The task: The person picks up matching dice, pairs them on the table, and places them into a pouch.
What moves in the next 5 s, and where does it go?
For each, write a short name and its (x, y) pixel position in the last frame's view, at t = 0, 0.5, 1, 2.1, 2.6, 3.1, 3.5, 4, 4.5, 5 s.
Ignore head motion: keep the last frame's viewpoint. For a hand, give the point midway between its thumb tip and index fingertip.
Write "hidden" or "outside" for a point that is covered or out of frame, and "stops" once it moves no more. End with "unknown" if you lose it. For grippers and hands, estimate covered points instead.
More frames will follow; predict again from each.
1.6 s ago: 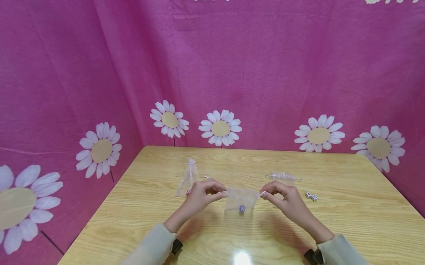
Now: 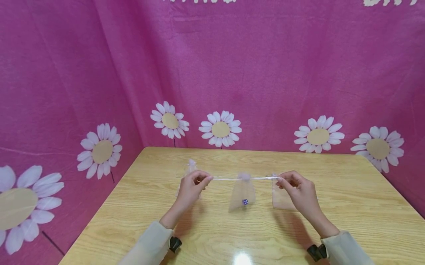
sheer pouch with blue dice: (243, 194) (238, 191) (238, 187) (238, 181) stops
left hand: (215, 176) (211, 171) (212, 164) (216, 162) (218, 162) (238, 164) (261, 173) (286, 190) (284, 200) (279, 200)
right hand: (277, 177) (274, 178) (271, 177) (263, 169) (261, 169) (265, 178) (277, 186) (295, 184) (302, 184) (315, 188)

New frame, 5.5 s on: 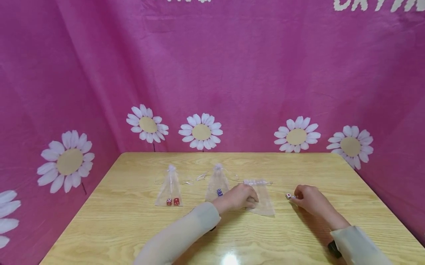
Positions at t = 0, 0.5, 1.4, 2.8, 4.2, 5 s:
white die: (294, 198) (293, 196) (250, 217) (237, 260) stops
right hand: (291, 197) (290, 195) (248, 215) (236, 255) (286, 188) (285, 194)

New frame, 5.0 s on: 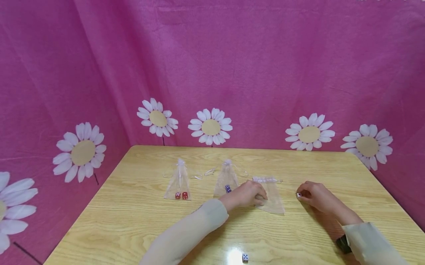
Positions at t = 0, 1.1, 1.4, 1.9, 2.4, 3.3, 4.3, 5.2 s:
sheer drawstring pouch: (269, 196) (269, 196) (269, 196) (269, 196) (269, 196) (267, 196) (262, 186) (251, 195)
white die: (299, 195) (297, 197) (289, 202) (269, 218) (260, 248) (259, 258) stops
left hand: (266, 199) (266, 199) (266, 199) (266, 198) (266, 198) (266, 199) (261, 189) (248, 198)
right hand: (295, 194) (295, 194) (287, 199) (270, 215) (259, 244) (257, 255) (264, 235) (265, 195)

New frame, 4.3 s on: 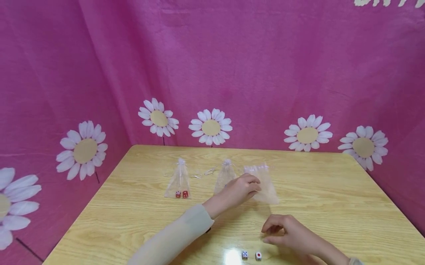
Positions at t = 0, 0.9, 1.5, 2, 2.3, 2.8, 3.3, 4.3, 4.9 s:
sheer drawstring pouch: (262, 185) (251, 193) (249, 199) (248, 201) (248, 201) (246, 203) (240, 205) (234, 209) (235, 208)
left hand: (260, 188) (248, 197) (245, 202) (243, 184) (233, 168) (234, 181) (231, 194) (227, 203) (227, 206)
right hand: (263, 232) (264, 193) (254, 182) (254, 184) (253, 186) (252, 189) (247, 198) (247, 203) (248, 205)

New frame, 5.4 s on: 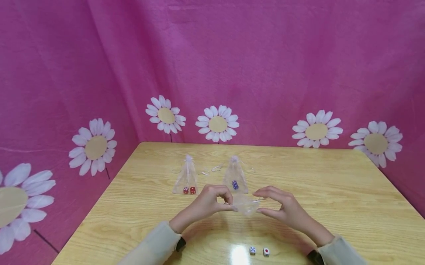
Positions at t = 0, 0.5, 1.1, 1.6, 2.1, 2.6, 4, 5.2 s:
white die: (266, 252) (266, 252) (266, 252) (266, 251) (267, 237) (267, 198) hidden hidden
right hand: (256, 200) (271, 195) (269, 219) (263, 245) (265, 234) (267, 198) (257, 200) (250, 247)

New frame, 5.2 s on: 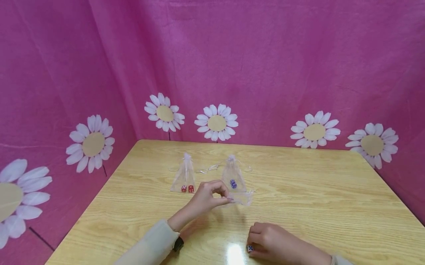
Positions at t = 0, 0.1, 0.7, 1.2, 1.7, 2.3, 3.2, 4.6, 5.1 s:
sheer drawstring pouch: (242, 199) (242, 199) (243, 201) (243, 205) (243, 206) (239, 210) (237, 207) (262, 195) (286, 190)
white die: (250, 249) (250, 249) (263, 207) (252, 206) (242, 211) (230, 217) (242, 215) (266, 206) (289, 199)
white die: hidden hidden hidden hidden hidden hidden (237, 216) (261, 206) (283, 199)
left hand: (232, 197) (232, 197) (233, 198) (236, 201) (235, 201) (231, 202) (219, 193) (230, 179) (256, 174)
right hand: (248, 246) (249, 246) (263, 206) (253, 203) (254, 201) (255, 205) (262, 196) (304, 179) (327, 174)

